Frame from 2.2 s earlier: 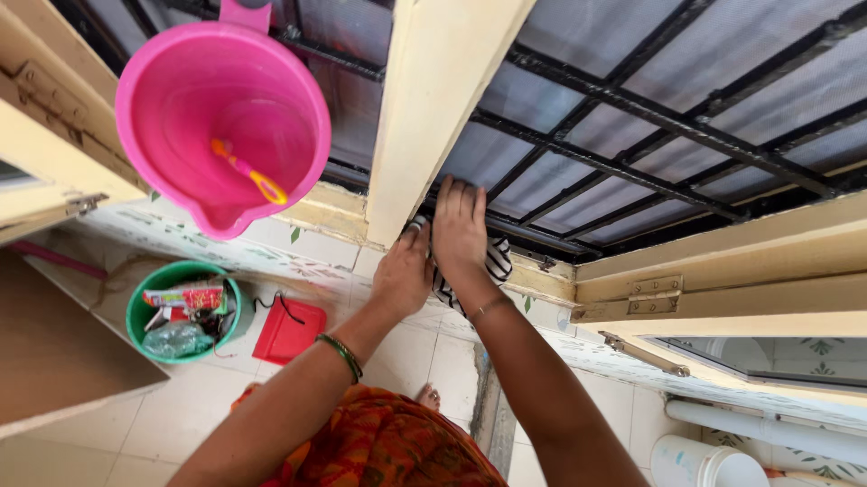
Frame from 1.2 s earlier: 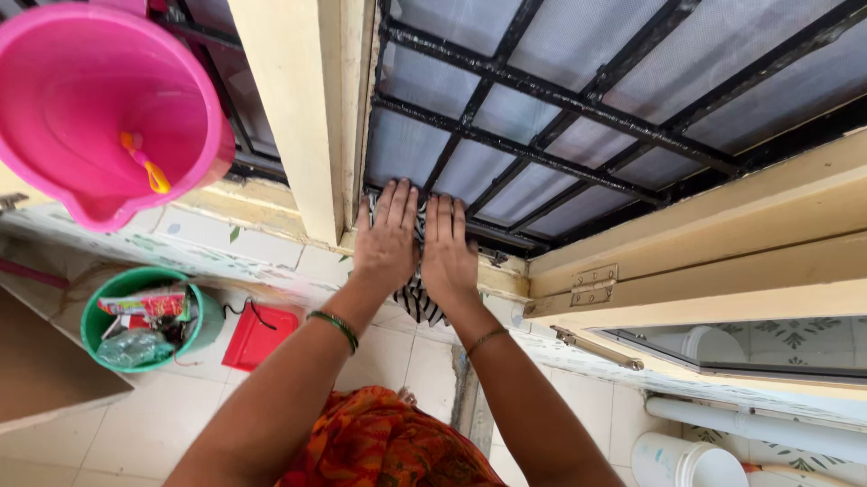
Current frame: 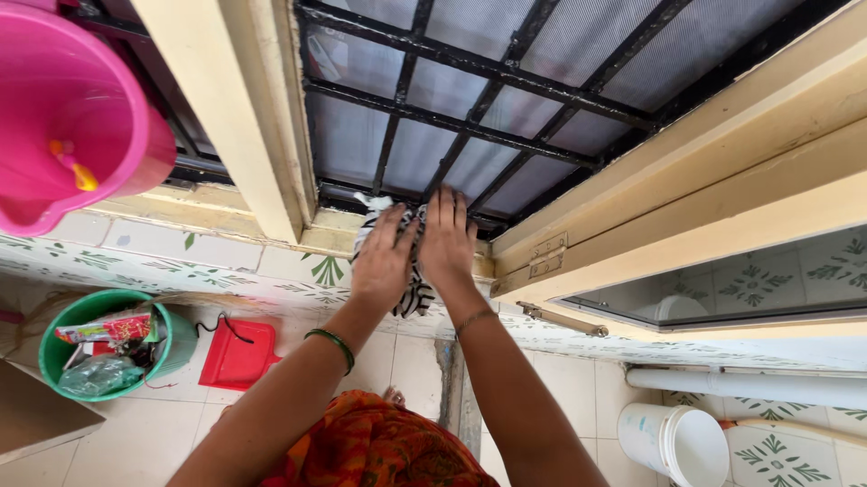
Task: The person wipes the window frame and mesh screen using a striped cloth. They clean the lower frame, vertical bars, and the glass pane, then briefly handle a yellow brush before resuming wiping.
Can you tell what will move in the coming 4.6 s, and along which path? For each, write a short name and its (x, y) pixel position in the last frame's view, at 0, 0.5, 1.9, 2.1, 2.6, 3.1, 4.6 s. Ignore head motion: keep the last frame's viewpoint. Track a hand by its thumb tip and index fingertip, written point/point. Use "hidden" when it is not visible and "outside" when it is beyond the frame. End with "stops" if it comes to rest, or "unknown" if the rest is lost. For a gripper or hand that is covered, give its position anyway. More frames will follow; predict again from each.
black-and-white striped cloth: (408, 257) (412, 256) (412, 248) (417, 254) (384, 263) (370, 256) (416, 259)
left hand: (405, 247)/(415, 216) (406, 249)/(406, 211) (433, 276)/(424, 236) (429, 278)/(419, 247) (399, 270)/(371, 243) (390, 274)/(355, 237) (416, 295)/(414, 250)
right hand: (425, 225)/(438, 183) (438, 230)/(446, 188) (459, 255)/(484, 211) (469, 262)/(474, 223) (418, 231)/(401, 206) (385, 218)/(388, 212) (443, 279)/(452, 269)

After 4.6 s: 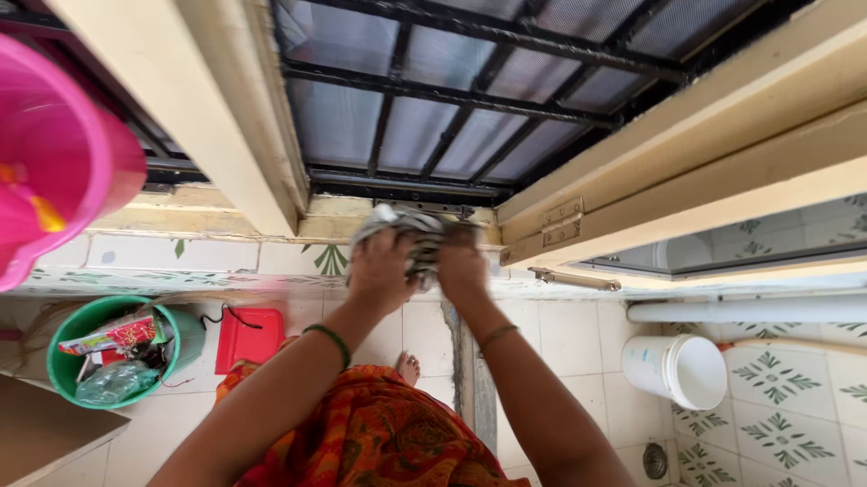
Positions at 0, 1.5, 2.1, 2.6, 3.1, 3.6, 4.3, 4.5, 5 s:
black-and-white striped cloth: (413, 243) (305, 238) (300, 250) (315, 251) (333, 259) (344, 256) (405, 240) (457, 162) (518, 130)
left hand: (419, 281)/(411, 236) (329, 268)/(301, 231) (321, 268)/(286, 229) (329, 275)/(304, 233) (366, 268)/(341, 216) (368, 277)/(348, 225) (413, 255)/(401, 214) (461, 175)/(465, 146) (598, 147)/(601, 122)
right hand: (443, 259)/(450, 248) (324, 229)/(308, 192) (320, 220)/(307, 206) (349, 239)/(338, 222) (390, 223)/(384, 210) (384, 251)/(369, 233) (449, 238)/(445, 206) (485, 235)/(498, 184) (611, 201)/(705, 153)

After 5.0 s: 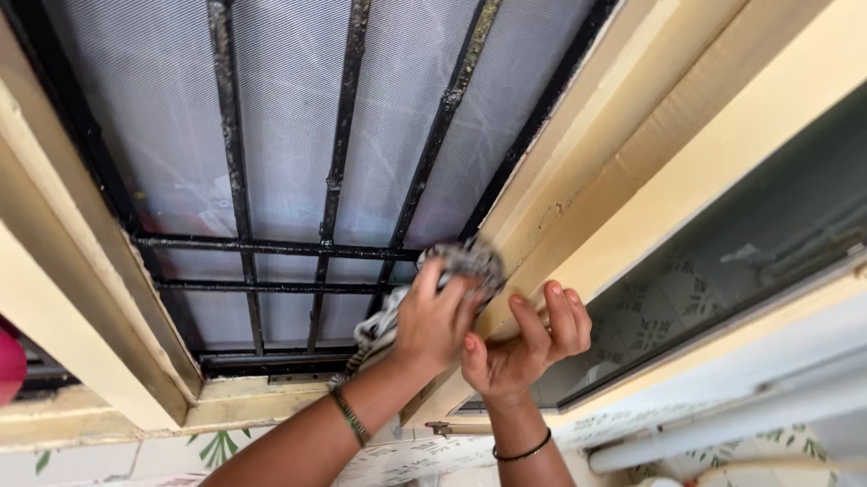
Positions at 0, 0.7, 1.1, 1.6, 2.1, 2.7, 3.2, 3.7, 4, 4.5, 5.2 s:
black-and-white striped cloth: (423, 295) (460, 310) (546, 233) (472, 284) (431, 332) (382, 378) (508, 308) (485, 197) (536, 5) outside outside
left hand: (476, 298)/(473, 282) (541, 276)/(546, 261) (739, 104)/(754, 77) (571, 262)/(583, 249) (497, 343)/(505, 335) (423, 388)/(425, 384) (539, 190)/(542, 146) (466, 148)/(484, 102) (450, 103)/(465, 45) unknown
right hand: (469, 336)/(513, 300) (510, 368)/(579, 294) (507, 351)/(577, 284) (506, 367)/(592, 302) (535, 365)/(627, 312) (502, 335)/(558, 323) (550, 302)/(589, 280) (568, 52)/outside unknown

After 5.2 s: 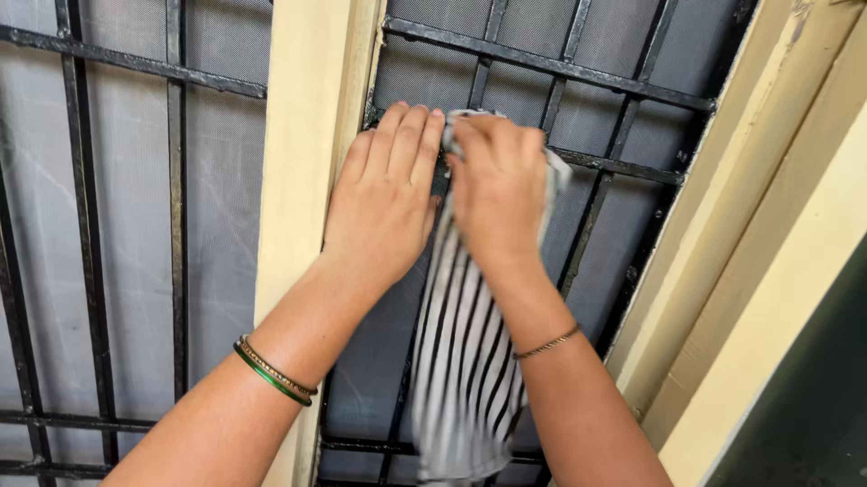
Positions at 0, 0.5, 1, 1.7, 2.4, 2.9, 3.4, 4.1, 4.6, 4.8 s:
black-and-white striped cloth: (467, 304) (470, 306) (509, 327) (491, 342) (518, 359) (489, 350) (433, 296) (449, 298) (456, 300) (468, 301)
left hand: (433, 184)/(430, 109) (446, 201)/(428, 103) (449, 209)/(421, 102) (437, 207)/(408, 100) (439, 218)/(409, 111) (443, 219)/(417, 111) (419, 176)/(381, 93) (484, 154)/(422, 61) (474, 155)/(452, 58) (469, 136)/(452, 56)
right hand: (460, 164)/(465, 131) (457, 173)/(464, 137) (534, 171)/(547, 133) (553, 148)/(571, 118) (551, 153)/(552, 132) (536, 145)/(546, 128) (418, 88)/(412, 69) (468, 107)/(468, 91) (472, 75)/(482, 63) (558, 109)/(560, 90)

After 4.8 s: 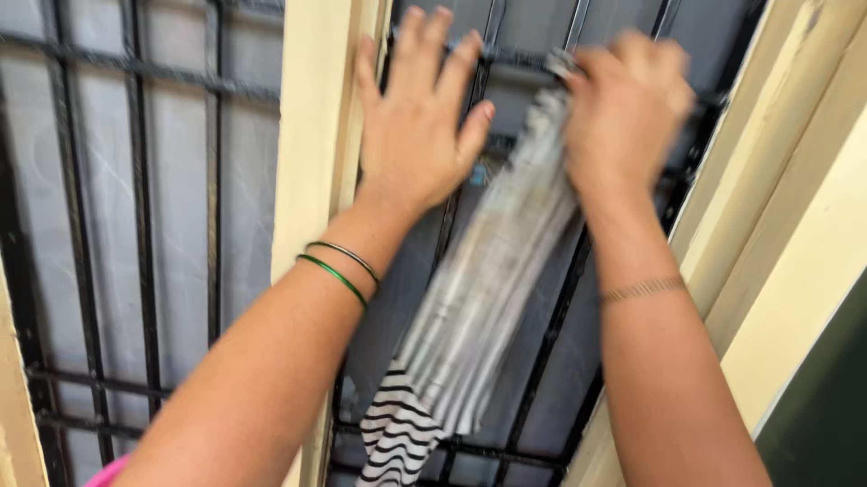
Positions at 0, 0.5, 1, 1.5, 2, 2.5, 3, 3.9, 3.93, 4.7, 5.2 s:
black-and-white striped cloth: (481, 277) (516, 261) (531, 276) (561, 295) (518, 305) (479, 327) (465, 365) outside outside (403, 349) (387, 399)
left hand: (489, 115)/(476, 35) (494, 96)/(488, 13) (483, 93)/(475, 13) (484, 101)/(471, 22) (456, 158)/(436, 86) (428, 195)/(412, 174) (426, 204)/(422, 211) (417, 412)/(384, 373) (416, 425)/(384, 383) (409, 221)/(402, 214) (433, 253)/(413, 253)
right hand: (578, 91)/(581, 72) (582, 64)/(584, 47) (646, 68)/(643, 55) (663, 76)/(660, 61) (569, 150)/(562, 111) (503, 136)/(489, 107) (475, 206)/(474, 199) (436, 406)/(441, 390) (434, 407)/(438, 393) (441, 347)/(466, 325) (428, 353)/(459, 330)

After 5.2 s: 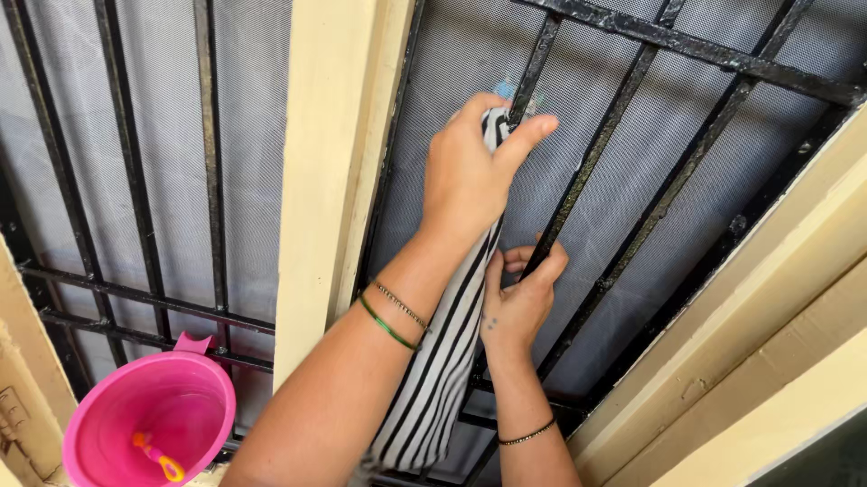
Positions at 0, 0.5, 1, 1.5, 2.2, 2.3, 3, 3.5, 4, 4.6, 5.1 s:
black-and-white striped cloth: (454, 304) (443, 346) (414, 426) (382, 477) outside outside (637, 445) (732, 484) outside outside outside
left hand: (546, 134)/(508, 129) (504, 210)/(484, 208) (465, 298)/(439, 286) (424, 400)/(415, 361) (626, 405)/(627, 361) (694, 357)/(676, 311) (743, 342)/(715, 308) outside outside outside outside
right hand: (497, 253)/(541, 233) (498, 263)/(538, 244) (498, 269)/(530, 258) (506, 311)/(512, 293) outside outside outside/(714, 474) outside outside outside outside

